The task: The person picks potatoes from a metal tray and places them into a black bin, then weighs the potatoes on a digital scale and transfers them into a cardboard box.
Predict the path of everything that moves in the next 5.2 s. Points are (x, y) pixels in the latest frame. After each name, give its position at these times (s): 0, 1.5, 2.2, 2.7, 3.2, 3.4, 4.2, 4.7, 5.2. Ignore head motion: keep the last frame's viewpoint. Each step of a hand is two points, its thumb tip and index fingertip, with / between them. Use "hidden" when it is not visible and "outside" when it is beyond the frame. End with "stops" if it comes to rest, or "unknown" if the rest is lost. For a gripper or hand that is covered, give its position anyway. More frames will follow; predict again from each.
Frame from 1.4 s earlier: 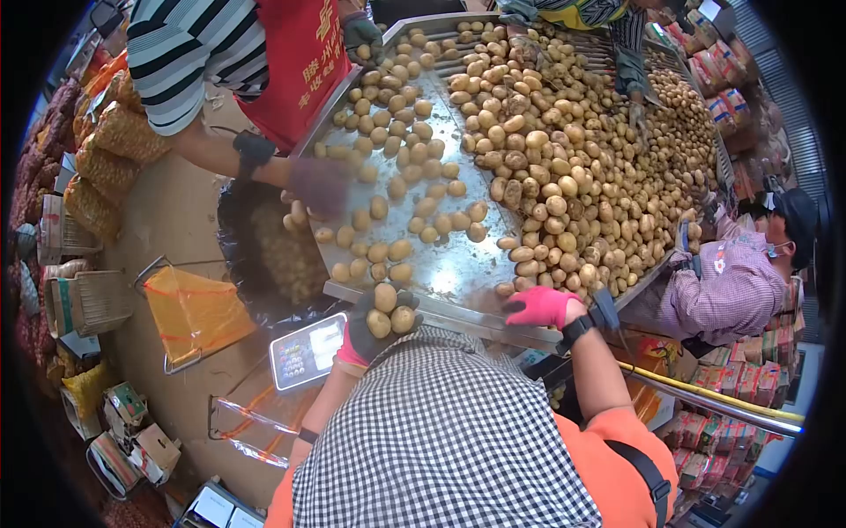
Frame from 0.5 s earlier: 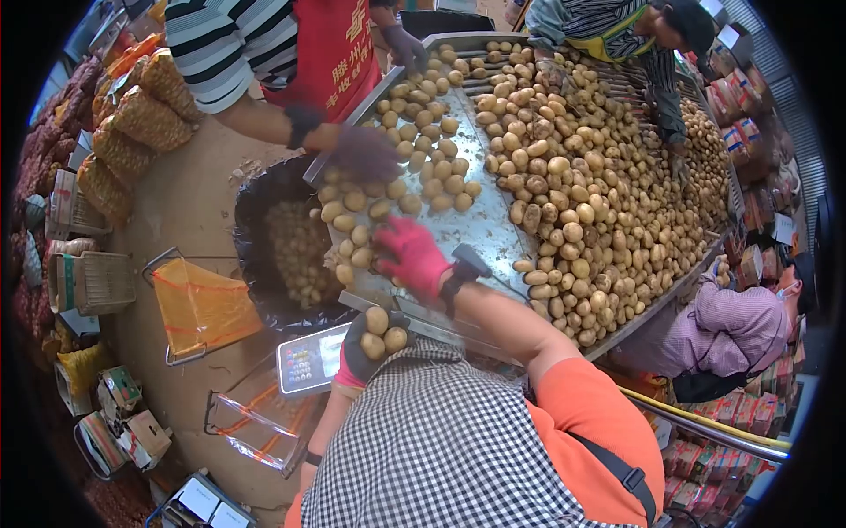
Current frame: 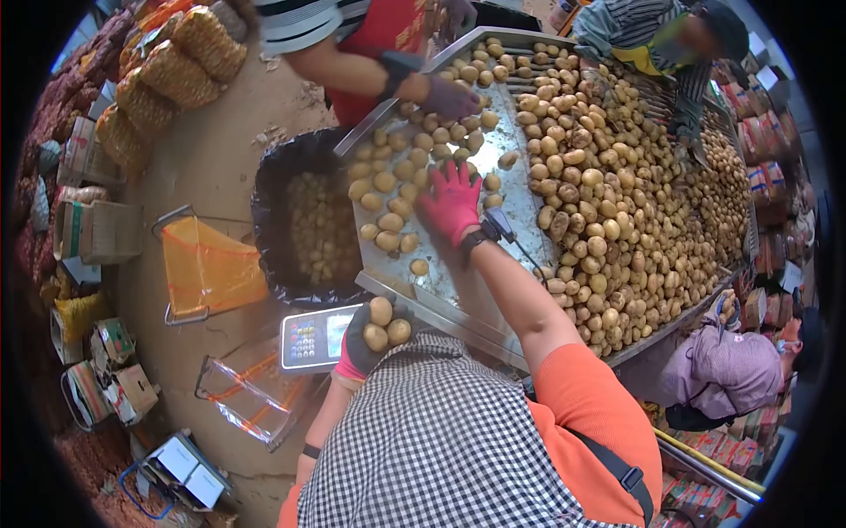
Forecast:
handful of potatoes: (385, 326) (387, 325) (383, 332) (377, 339) (376, 336) (373, 337) (368, 335) (355, 343) (327, 342)
left hand: (371, 309)/(394, 303) (369, 306)/(398, 301) (363, 313)/(394, 304) (356, 318)/(395, 308) (356, 315)/(393, 306) (353, 315)/(392, 305) (355, 316)/(384, 309) (336, 326)/(366, 313) (312, 333)/(333, 316)
right hand: (422, 196)/(433, 168) (450, 214)/(465, 184) (364, 255)/(354, 235) (386, 232)/(376, 221) (462, 255)/(464, 202) (435, 256)/(437, 203) (419, 288)/(421, 243) (426, 203)/(433, 167) (343, 210)/(338, 180)

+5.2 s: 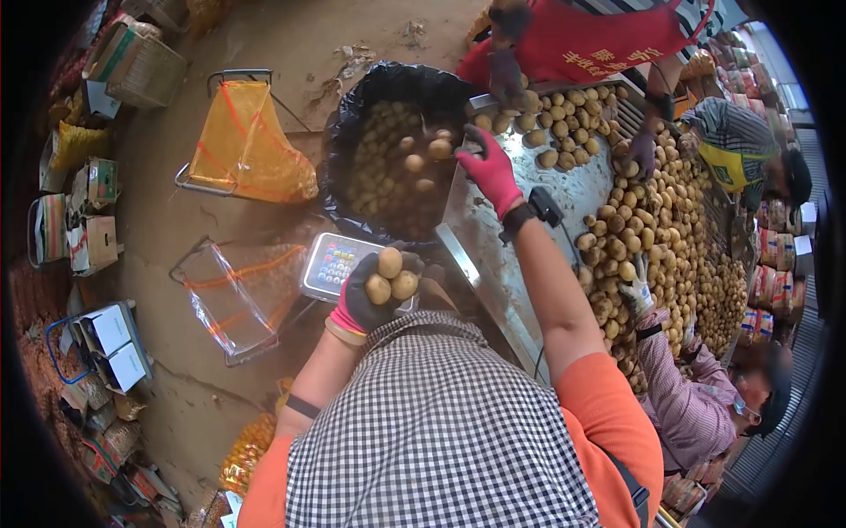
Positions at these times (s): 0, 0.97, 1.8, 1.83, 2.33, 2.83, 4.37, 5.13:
handful of potatoes: (391, 279) (310, 321) (311, 319) (311, 319) (309, 295) (417, 248) (512, 241) (521, 226)
handful of potatoes: hidden hidden hidden hidden hidden (514, 215) (595, 351) (486, 451)
left hand: (382, 262)/(409, 255) (296, 320)/(308, 293) (278, 322)/(304, 295) (278, 321)/(304, 295) (312, 286)/(310, 271) (430, 252)/(436, 232) (519, 252)/(522, 239) (522, 233)/(534, 231)
right hand: (459, 157)/(466, 128) (423, 171)/(437, 165) (371, 220)/(376, 215) (369, 218)/(374, 213) (397, 176)/(406, 151) (531, 209)/(513, 200) (579, 360)/(600, 337) (485, 444)/(495, 448)

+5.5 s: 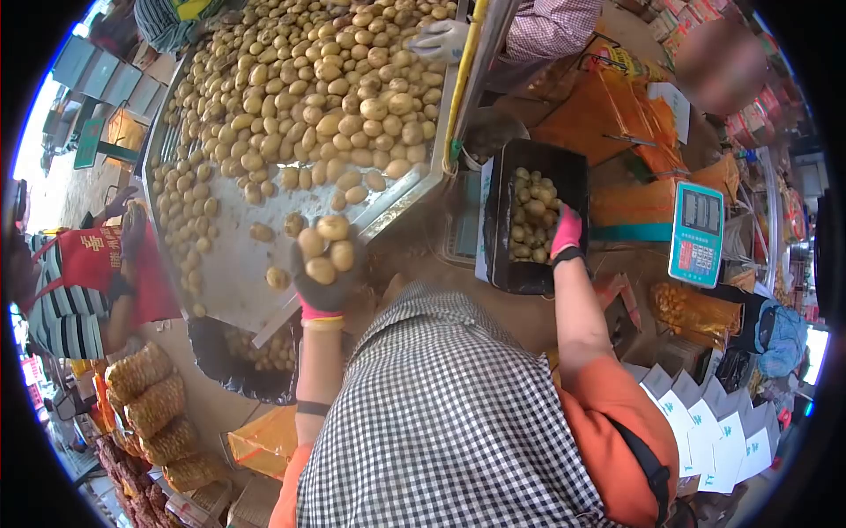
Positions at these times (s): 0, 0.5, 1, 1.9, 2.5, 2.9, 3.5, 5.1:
handful of potatoes: (325, 248) (438, 242) (457, 226) (334, 288) (279, 327) (217, 321) (219, 312) (375, 246)
left hand: (317, 247)/(327, 224) (467, 248)/(455, 219) (475, 241)/(465, 217) (343, 267)/(351, 236) (268, 321)/(274, 294) (203, 336)/(201, 304) (205, 326)/(205, 299) (393, 242)/(384, 214)
right hand: (543, 204)/(547, 200) (485, 202)/(472, 192) (481, 237)/(471, 222) (344, 299)/(317, 266) (265, 237)/(250, 211) (256, 185)/(256, 171) (220, 151)/(223, 139) (535, 214)/(538, 202)

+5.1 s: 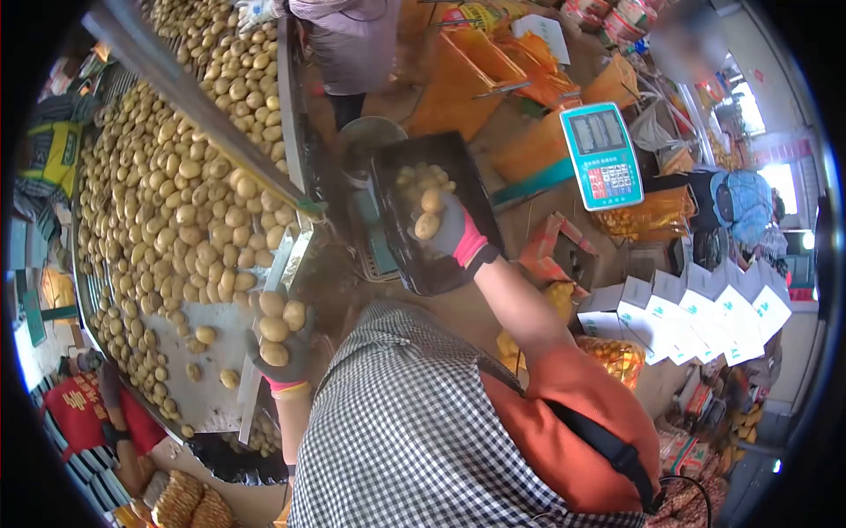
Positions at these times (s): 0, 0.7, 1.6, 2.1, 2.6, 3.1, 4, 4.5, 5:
handful of potatoes: (279, 326) (339, 299) (364, 282) (330, 307) (291, 310) (301, 292) (238, 341) (242, 356) hidden
handful of potatoes: (430, 213) (473, 178) hidden hidden hidden hidden hidden hidden hidden
yellow potato: hidden hidden hidden (394, 225) (332, 276) (317, 273) (238, 335) (228, 285) (178, 213)
left hand: (290, 317)/(274, 292) (341, 280)/(346, 266) (397, 266)/(394, 241) (318, 294)/(332, 259) (300, 304)/(292, 289) (262, 299)/(272, 269) (263, 326)/(252, 302) (238, 351)/(228, 326) (203, 373)/(198, 362)
right hand: (418, 218)/(418, 203) (484, 172)/(473, 163) (484, 192)/(484, 157) (376, 234)/(368, 220) (339, 262)/(318, 273) (327, 256)/(300, 271) (237, 352)/(214, 326) (216, 282)/(219, 288) (179, 235)/(174, 205)

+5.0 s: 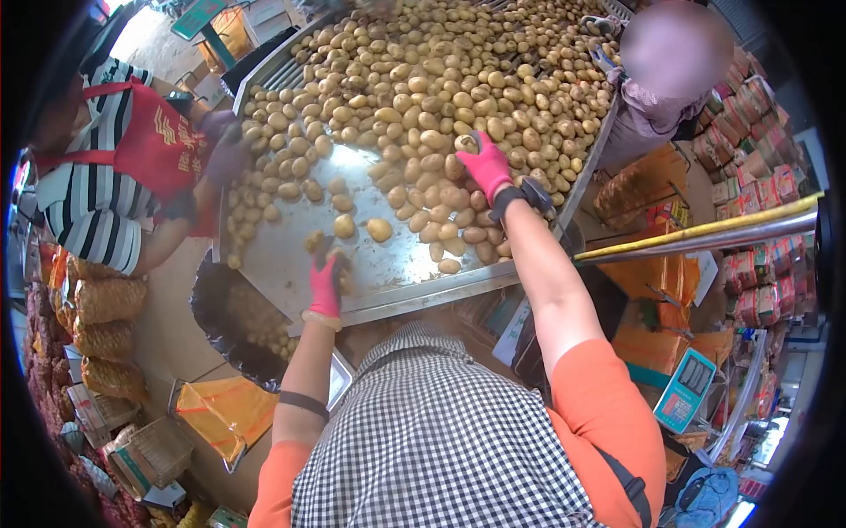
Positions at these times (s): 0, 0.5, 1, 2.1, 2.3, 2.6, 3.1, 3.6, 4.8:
handful of blemished potatoes: hidden hidden (371, 314) (344, 292) (395, 303) (506, 334) (577, 351) hidden hidden
small round potato: hidden hidden (373, 228) (417, 255) (461, 277) (535, 327) hidden hidden hidden
left hand: (338, 256)/(337, 241) (362, 263)/(341, 242) (360, 298)/(375, 284) (377, 306)/(361, 270) (426, 316)/(419, 282) (517, 347)/(525, 327) (570, 336)/(572, 346) (454, 296)/(465, 296) (289, 256)/(287, 248)
right hand: (452, 158)/(466, 135) (434, 202)/(436, 168) (371, 236)/(378, 210) (414, 247)/(396, 241) (470, 267)/(450, 260) (544, 322)/(529, 310) (604, 357)/(603, 347) (515, 219)/(538, 204) (451, 257)/(450, 244)

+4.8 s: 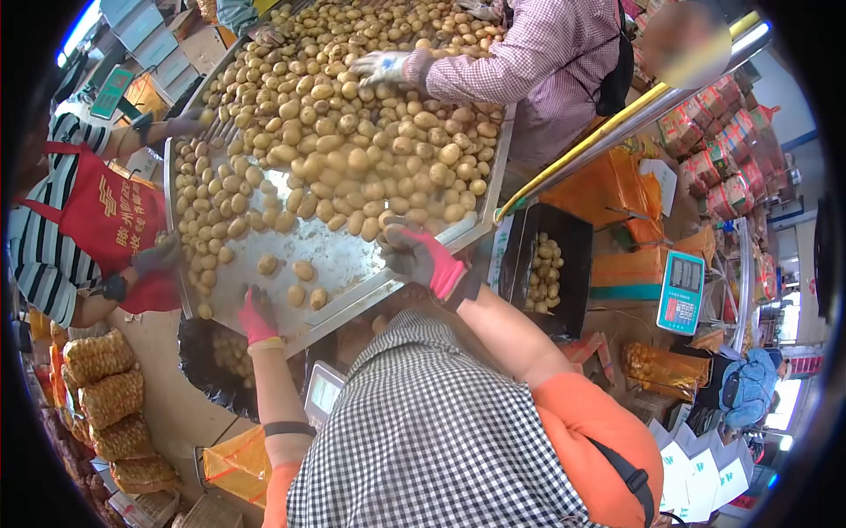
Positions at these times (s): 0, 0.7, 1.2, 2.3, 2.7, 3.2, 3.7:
handful of potatoes: hidden hidden (311, 267) (273, 274) (275, 273) (264, 258) (254, 250)
left hand: (253, 289)/(249, 282) (268, 286)/(259, 281) (321, 257)/(314, 245) (274, 265)/(277, 254) (249, 279)/(266, 253) (252, 254)/(260, 236) (264, 237)/(256, 231)
right hand: (394, 235)/(391, 224) (406, 229)/(411, 195) (302, 203)/(296, 182) (272, 165)/(266, 167) (273, 192)/(260, 176) (275, 128)/(279, 104) (304, 174)/(299, 159)

